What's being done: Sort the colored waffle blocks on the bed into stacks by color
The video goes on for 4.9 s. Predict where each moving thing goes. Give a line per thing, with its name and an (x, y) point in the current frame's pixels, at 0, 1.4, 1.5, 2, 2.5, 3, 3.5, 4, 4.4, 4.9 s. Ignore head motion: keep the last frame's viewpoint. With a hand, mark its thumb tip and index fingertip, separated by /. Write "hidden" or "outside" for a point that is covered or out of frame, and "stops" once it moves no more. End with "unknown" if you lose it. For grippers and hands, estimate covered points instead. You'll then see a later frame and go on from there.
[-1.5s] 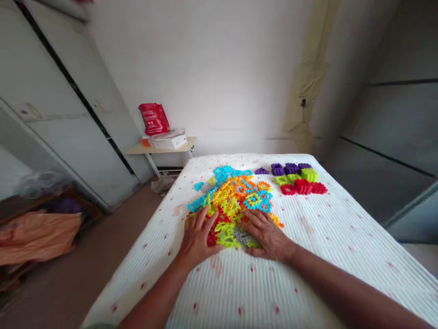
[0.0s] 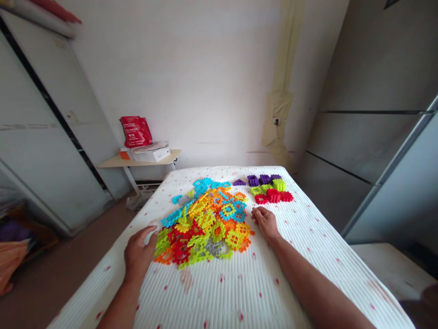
solid blue gear-shaped block: (169, 221) (178, 207) (182, 204) (223, 217) (223, 219) (222, 218) (224, 217) (224, 217) (226, 217) (229, 218)
left hand: (155, 233)/(156, 227) (172, 211)/(174, 208) (176, 206)/(175, 204) (217, 220)/(219, 214) (217, 221)/(220, 210) (216, 222)/(218, 212) (216, 221)/(217, 214) (217, 221)/(217, 215) (219, 221)/(219, 216) (225, 223)/(223, 219)
right hand: (253, 209)/(252, 216) (252, 209)/(252, 217) (252, 209)/(252, 217) (254, 208)/(253, 216) (253, 209)/(253, 217) (253, 209)/(253, 217) (253, 209)/(253, 217) (250, 213)/(249, 218) (243, 220)/(242, 215) (231, 232)/(232, 216)

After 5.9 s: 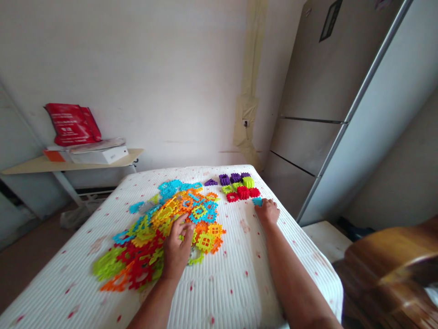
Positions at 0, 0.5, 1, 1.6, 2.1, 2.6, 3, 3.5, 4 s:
blue four-hole square waffle block: hidden hidden hidden hidden hidden hidden (155, 204) (174, 212) (203, 226)
left hand: (192, 226)/(187, 215) (189, 228)/(193, 225) (186, 225)/(191, 221) (192, 227)/(198, 219) (128, 218)/(133, 216) (155, 212)/(153, 208) (151, 212)/(151, 200) (166, 222)/(166, 205) (194, 238)/(196, 222)
right hand: (259, 205)/(262, 203) (258, 206)/(262, 203) (237, 206)/(234, 207) (234, 212)/(231, 213) (234, 211)/(231, 212) (234, 212)/(231, 212) (234, 212)/(231, 212) (234, 211)/(231, 212) (212, 223)/(206, 213)

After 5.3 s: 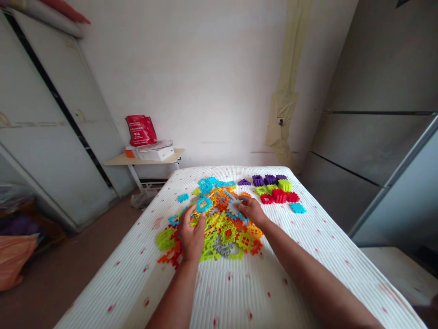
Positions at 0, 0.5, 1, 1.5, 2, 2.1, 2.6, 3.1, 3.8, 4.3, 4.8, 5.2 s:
blue four-hole square waffle block: (203, 205) (214, 209) (240, 211) (284, 211) stops
blue four-hole square waffle block: hidden hidden hidden hidden hidden hidden hidden hidden (230, 194) (229, 195) (233, 193) (246, 216)
left hand: (201, 213)/(196, 205) (213, 218)/(208, 206) (230, 228)/(229, 212) (226, 226)/(226, 210) (217, 223)/(217, 208) (213, 222)/(213, 207) (216, 217)/(222, 214) (231, 197)/(228, 193) (232, 197)/(226, 196) (227, 198)/(227, 194) (229, 198)/(230, 188) (243, 222)/(245, 208)
right hand: (234, 204)/(233, 200) (226, 204)/(224, 207) (238, 217)/(240, 206) (283, 214)/(287, 214) (283, 211)/(286, 213) (283, 210)/(285, 211) (273, 214)/(274, 219) (274, 213)/(274, 218) (274, 214)/(274, 218) (274, 213)/(274, 218) (273, 213)/(272, 216) (247, 222)/(244, 218)

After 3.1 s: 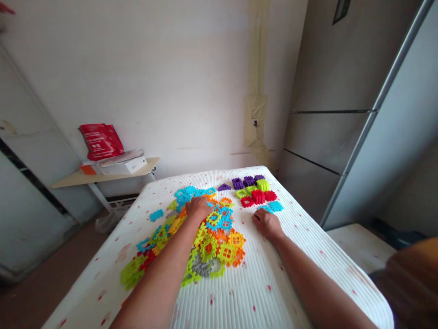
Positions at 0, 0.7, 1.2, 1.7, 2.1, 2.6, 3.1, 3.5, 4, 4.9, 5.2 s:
blue four-hole square waffle block: hidden (208, 204) (207, 206) (210, 204) (222, 229) (227, 225) (265, 209) stops
lime green ring gear block: (214, 218) (214, 218) (214, 218) (214, 218) (214, 218) (214, 218) (214, 218) (214, 218) (215, 218) (222, 224) (224, 225)
left hand: (210, 207)/(207, 203) (211, 207)/(205, 205) (205, 208)/(206, 203) (207, 209)/(208, 197) (222, 234)/(223, 218) (225, 237)/(230, 222) (208, 237)/(207, 220) (199, 235)/(201, 221) (215, 226)/(211, 219) (220, 232)/(218, 213) (222, 233)/(222, 213)
right hand: (254, 216)/(255, 221) (255, 216)/(255, 221) (255, 216)/(255, 221) (254, 216)/(252, 219) (226, 233)/(224, 228) (226, 233)/(222, 231) (266, 214)/(267, 208) (265, 214)/(267, 212) (256, 212)/(254, 210) (222, 226)/(223, 222) (222, 229)/(224, 229)

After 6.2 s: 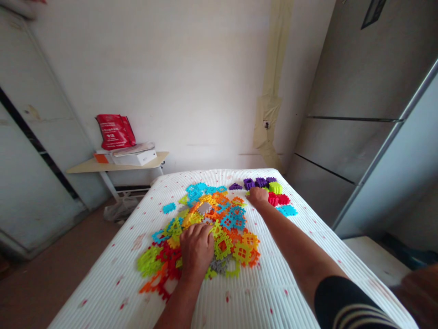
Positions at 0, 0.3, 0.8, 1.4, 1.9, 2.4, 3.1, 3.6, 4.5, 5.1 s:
lime green triangle block: hidden hidden hidden hidden (230, 204) (240, 199) (239, 202) (238, 200) (235, 197) (237, 196)
left hand: (209, 233)/(213, 228) (206, 233)/(209, 228) (206, 232)/(210, 227) (205, 232)/(210, 229) (205, 233)/(209, 231) (205, 233)/(208, 231) (205, 233)/(209, 231) (205, 233)/(209, 232) (206, 234)/(209, 232) (175, 231)/(182, 223)
right hand: (248, 195)/(251, 194) (249, 195)/(252, 193) (246, 194)/(245, 193) (232, 204)/(231, 204) (232, 205)/(231, 205) (242, 196)/(242, 192) (241, 202)/(243, 198) unknown

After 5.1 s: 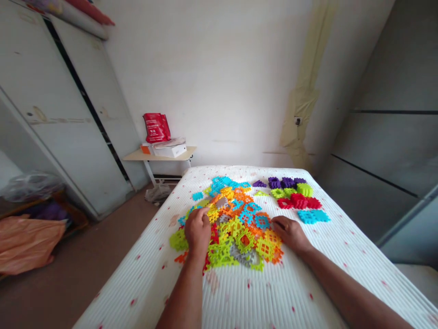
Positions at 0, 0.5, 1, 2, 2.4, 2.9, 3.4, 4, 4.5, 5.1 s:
blue open-center square block: (246, 218) (246, 218) (249, 214) (255, 208) (257, 201) (261, 216) (265, 217) (289, 219) (288, 217) (288, 215)
left hand: (204, 215)/(211, 210) (229, 220)/(233, 220) (258, 211)/(256, 207) (255, 210)/(255, 210) (255, 203)/(256, 204) (257, 213)/(254, 210) (263, 217)/(260, 218) (256, 215)/(256, 214) (255, 214)/(255, 214) (224, 203)/(224, 201)
right hand: (274, 224)/(270, 224) (275, 220)/(270, 221) (276, 219)/(271, 220) (276, 219)/(271, 219) (276, 219)/(271, 219) (277, 218)/(272, 219) (266, 227)/(267, 209) (293, 226)/(286, 211) (290, 222)/(288, 221) (288, 218)/(287, 220)

